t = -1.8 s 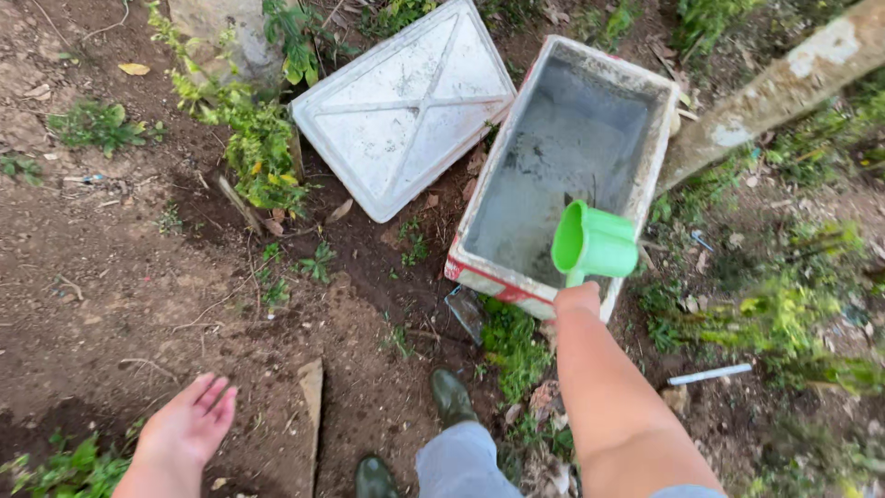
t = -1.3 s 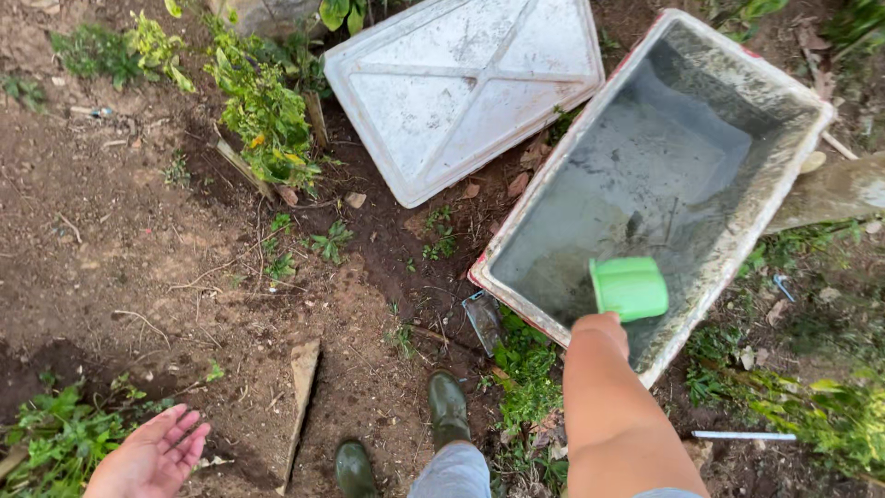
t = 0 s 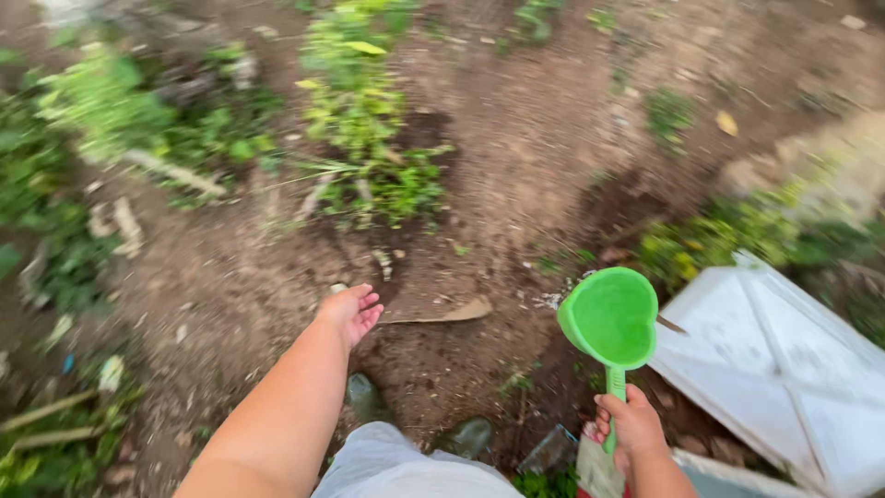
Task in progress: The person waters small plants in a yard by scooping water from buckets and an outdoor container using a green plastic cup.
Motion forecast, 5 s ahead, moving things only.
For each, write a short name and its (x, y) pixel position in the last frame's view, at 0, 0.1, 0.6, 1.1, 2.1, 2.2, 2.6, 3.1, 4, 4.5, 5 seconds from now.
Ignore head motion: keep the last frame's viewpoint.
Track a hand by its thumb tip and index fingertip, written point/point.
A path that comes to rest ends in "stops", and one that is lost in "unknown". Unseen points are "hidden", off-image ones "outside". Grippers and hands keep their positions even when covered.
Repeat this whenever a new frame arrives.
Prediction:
green plastic scoop cup with handle: (610, 324) (562, 298) (329, 231) (218, 190) (98, 50) (71, 30) outside outside outside outside outside
left hand: (365, 287)/(367, 289) (323, 298)/(325, 299) (104, 383)/(114, 382) (55, 380)/(66, 378) (68, 94)/(80, 97) (60, 74)/(70, 78) (26, 13)/(42, 16) outside (17, 4)/(29, 3) outside (46, 25)/(57, 23)
right hand: (596, 398)/(610, 398) (560, 373)/(573, 369) (365, 299)/(372, 290) (273, 244)/(276, 231) (155, 99)/(158, 91) (128, 81)/(133, 76) (44, 20)/(49, 17) outside outside outside outside

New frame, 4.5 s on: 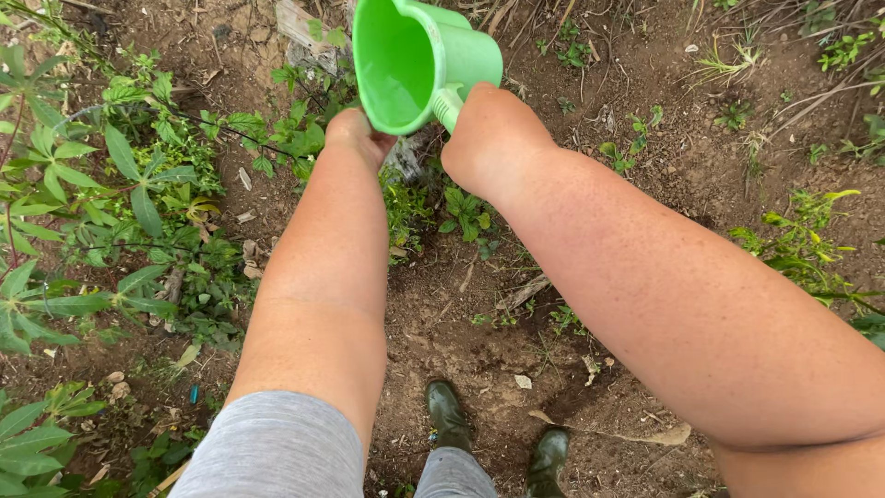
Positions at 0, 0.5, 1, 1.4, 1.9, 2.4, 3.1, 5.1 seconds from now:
green plastic scoop cup with handle: (420, 65) (385, 80) (362, 113) (349, 114) (361, 85) (421, 92) (870, 487) outside
left hand: (369, 103)/(380, 97) (332, 125)/(342, 121) (339, 170)/(346, 167) (329, 149)/(338, 146) (352, 122)/(361, 122) (359, 79)/(370, 78) (566, 319)/(559, 313) unknown
right hand: (467, 152)/(482, 123) (434, 168)/(445, 135) (428, 196)/(432, 169) (425, 197)/(427, 169) (428, 156)/(427, 130) (520, 169)/(514, 144) outside outside

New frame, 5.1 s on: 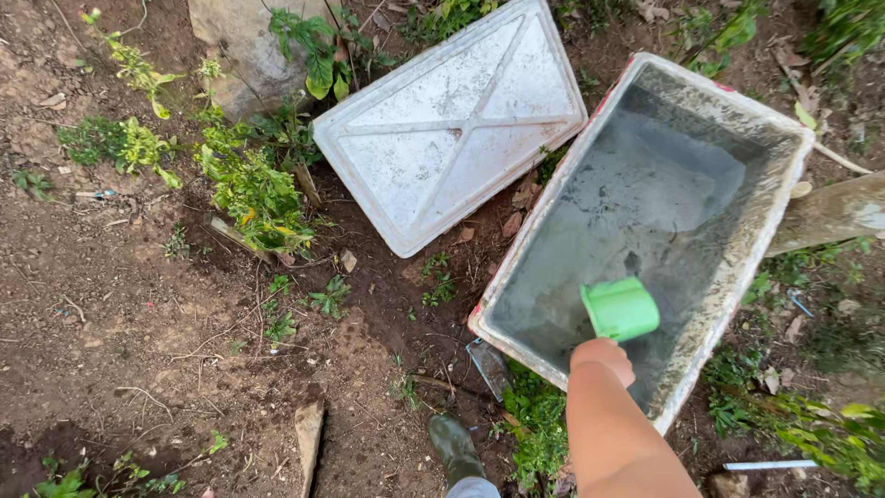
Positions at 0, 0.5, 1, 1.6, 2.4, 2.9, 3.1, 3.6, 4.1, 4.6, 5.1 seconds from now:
green plastic scoop cup with handle: (621, 310) (603, 290) (576, 234) (149, 463) outside outside outside outside outside outside outside
right hand: (601, 345)/(613, 347) (582, 336)/(586, 342) (576, 335)/(587, 328) (273, 486)/(271, 470) outside outside outside outside outside outside outside

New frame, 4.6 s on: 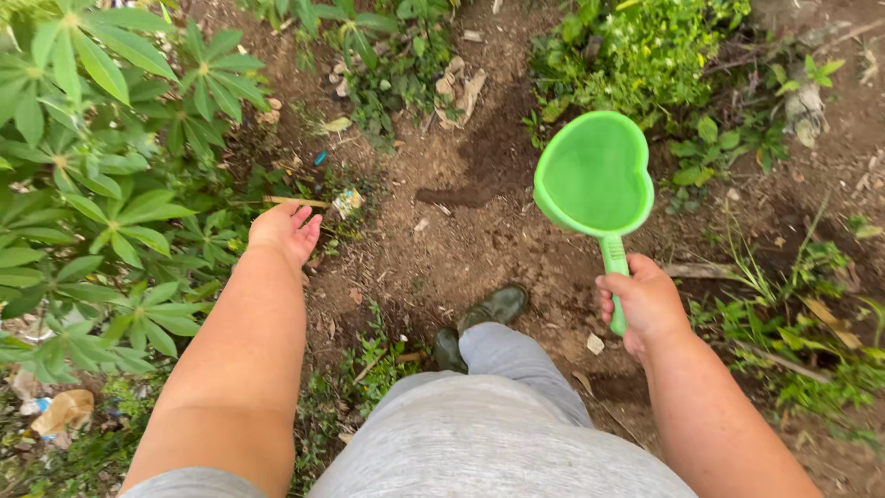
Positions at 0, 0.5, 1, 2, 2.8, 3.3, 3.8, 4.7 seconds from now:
green plastic scoop cup with handle: (595, 180) (595, 122) (566, 38) outside outside outside outside outside
left hand: (293, 203)/(297, 202) (320, 16)/(325, 21) outside outside outside outside outside outside
right hand: (598, 281)/(608, 274) (608, 224)/(615, 214) (555, 140)/(561, 137) outside outside outside outside outside

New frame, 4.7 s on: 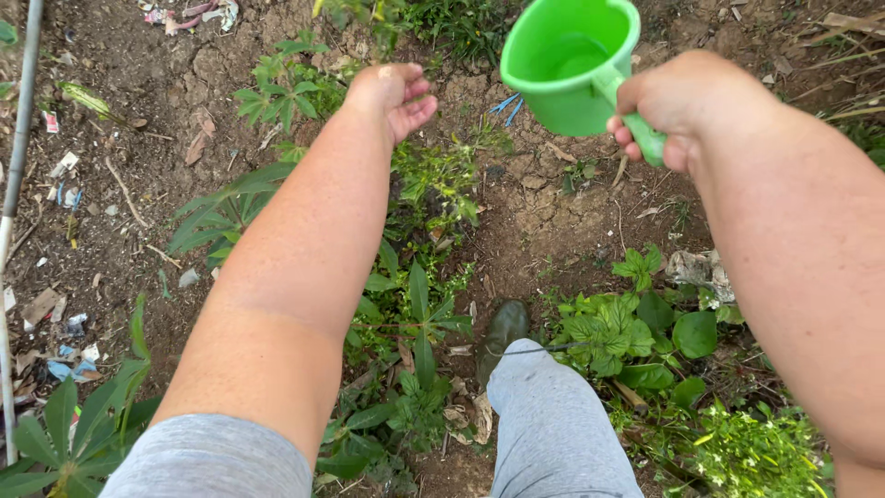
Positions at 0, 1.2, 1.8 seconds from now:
green plastic scoop cup with handle: (571, 64) (450, 2) (439, 18)
left hand: (419, 69)/(425, 73) (415, 27)/(424, 32) (411, 31)/(418, 32)
right hand: (617, 96)/(615, 104) (507, 43)/(510, 19) (490, 66)/(494, 45)

